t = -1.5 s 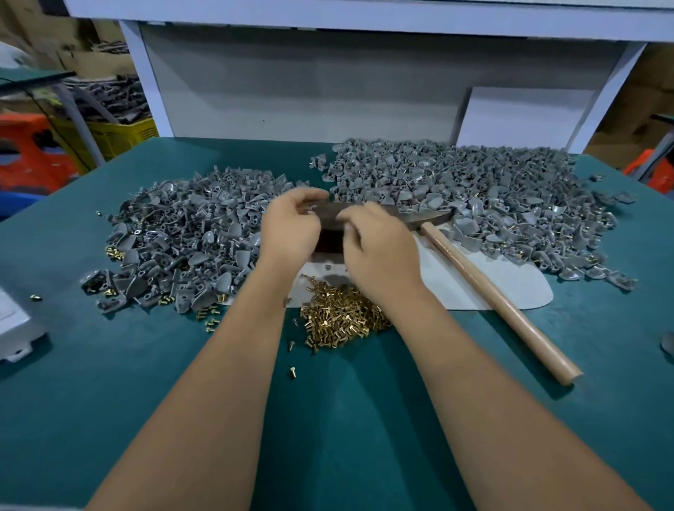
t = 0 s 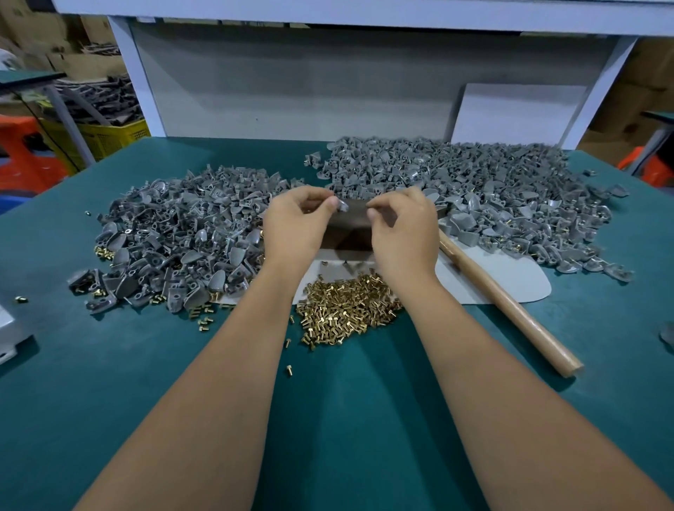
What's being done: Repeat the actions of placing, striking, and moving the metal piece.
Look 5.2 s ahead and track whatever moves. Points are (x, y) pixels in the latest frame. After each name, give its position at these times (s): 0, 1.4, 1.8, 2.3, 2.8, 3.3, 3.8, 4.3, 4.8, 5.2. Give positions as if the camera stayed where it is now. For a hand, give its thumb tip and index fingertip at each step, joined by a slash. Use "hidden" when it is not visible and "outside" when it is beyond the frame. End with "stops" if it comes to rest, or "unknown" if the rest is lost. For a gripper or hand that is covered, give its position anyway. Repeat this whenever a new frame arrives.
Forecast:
small grey metal piece: (340, 205) (344, 214) (351, 218) (346, 217) (347, 216) (347, 217) (351, 219) (349, 217) (349, 217) (354, 219)
left hand: (335, 197)/(335, 192) (335, 219)/(352, 195) (339, 215)/(347, 209) (342, 213)/(350, 207) (345, 212)/(354, 206) (343, 213)/(349, 212) stops
right hand: (372, 208)/(366, 207) (372, 209)/(366, 205) (360, 208)/(356, 207) (348, 208)/(348, 209) (349, 209)/(348, 209) (349, 209)/(350, 218) (353, 201)/(352, 212) (352, 205)/(352, 213) (349, 207)/(348, 214) (368, 193)/(354, 203)

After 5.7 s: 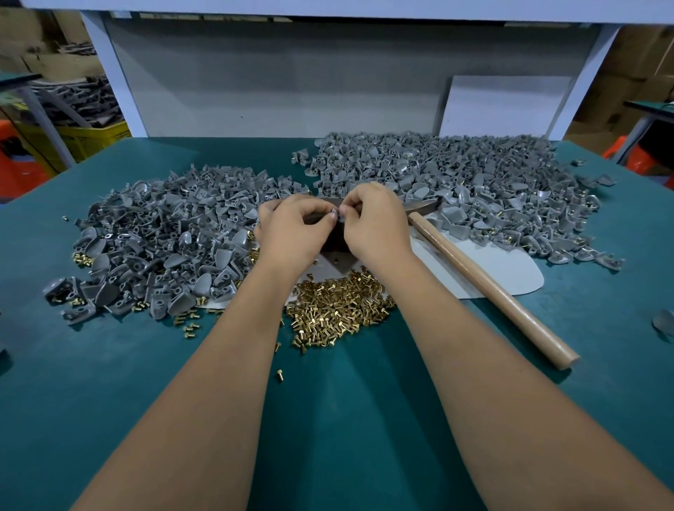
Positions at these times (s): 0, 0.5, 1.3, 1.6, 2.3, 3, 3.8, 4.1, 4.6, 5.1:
hammer with wooden handle: (478, 276) (478, 276) (478, 276) (478, 276) (478, 276) (485, 259) (461, 196) (456, 208) (456, 207) (453, 218)
right hand: (342, 203)/(343, 210) (344, 204)/(343, 210) (342, 206)/(339, 209) (344, 207)/(341, 212) (362, 186)/(352, 205) (437, 230)/(448, 230) (407, 167)/(394, 124) (396, 189)/(372, 144) (393, 184)/(373, 139) (419, 184)/(407, 155)

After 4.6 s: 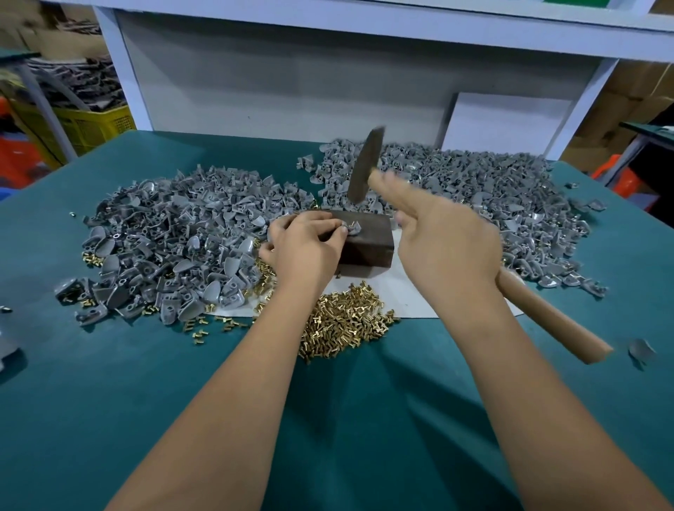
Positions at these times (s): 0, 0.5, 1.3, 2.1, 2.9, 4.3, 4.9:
hammer with wooden handle: (459, 242) (454, 248) (489, 297) stops
right hand: (399, 208)/(383, 165) (423, 208)/(414, 179) (356, 221)/(355, 223) (355, 220)/(354, 224) (359, 225)/(354, 219) (359, 222)/(352, 220) (354, 222)/(348, 221)

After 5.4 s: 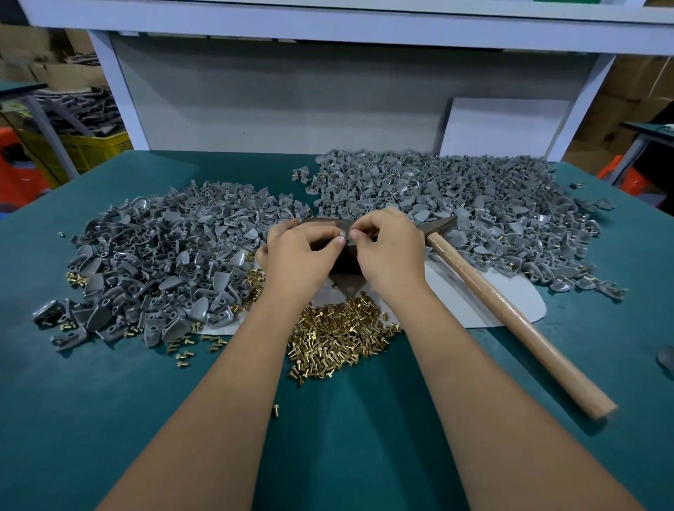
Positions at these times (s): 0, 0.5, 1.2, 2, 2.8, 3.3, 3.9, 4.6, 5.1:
right hand: (351, 228)/(347, 232) (350, 229)/(346, 235) (350, 232)/(346, 234) (347, 229)/(346, 237) (348, 228)/(346, 235) (352, 235)/(344, 238) (363, 221)/(349, 221) (354, 231)/(350, 239) (354, 231)/(346, 229)

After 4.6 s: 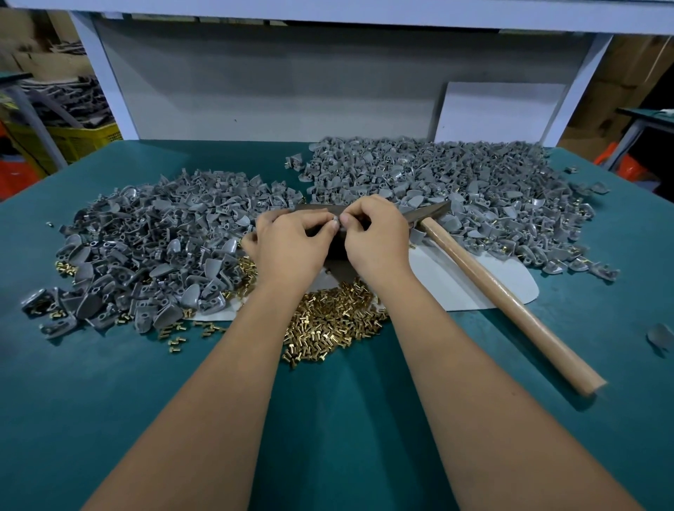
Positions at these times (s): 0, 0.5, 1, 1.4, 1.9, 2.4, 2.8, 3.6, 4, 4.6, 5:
hammer with wooden handle: (490, 288) (490, 288) (488, 284) (468, 234) (461, 244) (454, 238) (439, 245) (435, 257) (458, 244) (463, 269) (489, 284)
left hand: (332, 213)/(334, 210) (330, 216)/(334, 211) (338, 218)/(341, 224) (338, 217)/(342, 220) (337, 216)/(340, 214) stops
right hand: (347, 216)/(343, 224) (346, 217)/(338, 214) (440, 245)/(456, 233) (416, 195)/(432, 192) (396, 202)/(377, 180) (401, 187)/(389, 146) (394, 196)/(384, 178) (381, 209)/(376, 196) (393, 203)/(379, 182) (427, 225)/(420, 224) (358, 201)/(350, 201)

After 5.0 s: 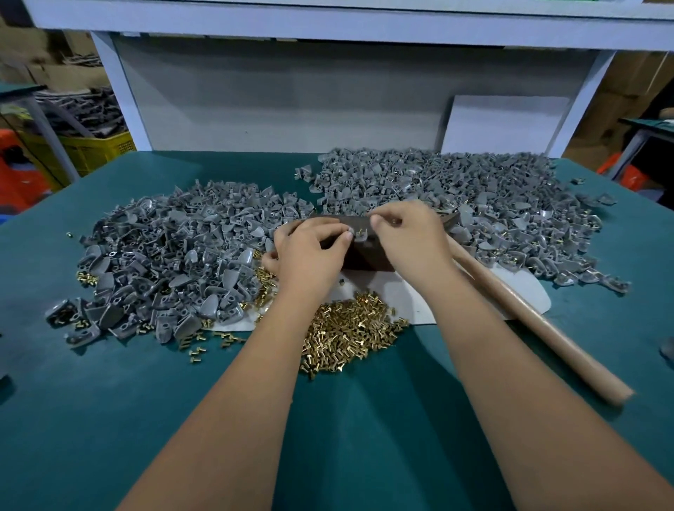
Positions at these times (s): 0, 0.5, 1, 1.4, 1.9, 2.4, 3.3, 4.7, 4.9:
hammer with wooden handle: (505, 296) (505, 296) (505, 296) (505, 296) (505, 296) (505, 296) (505, 296) (453, 250) (463, 259)
right hand: (372, 214)/(363, 214) (363, 224)/(359, 231) (362, 227)/(360, 231) (364, 225)/(362, 231) (362, 228)/(361, 234) (365, 226)/(363, 230) (443, 208)/(431, 224) (413, 216)/(395, 168) (415, 224)/(398, 178)

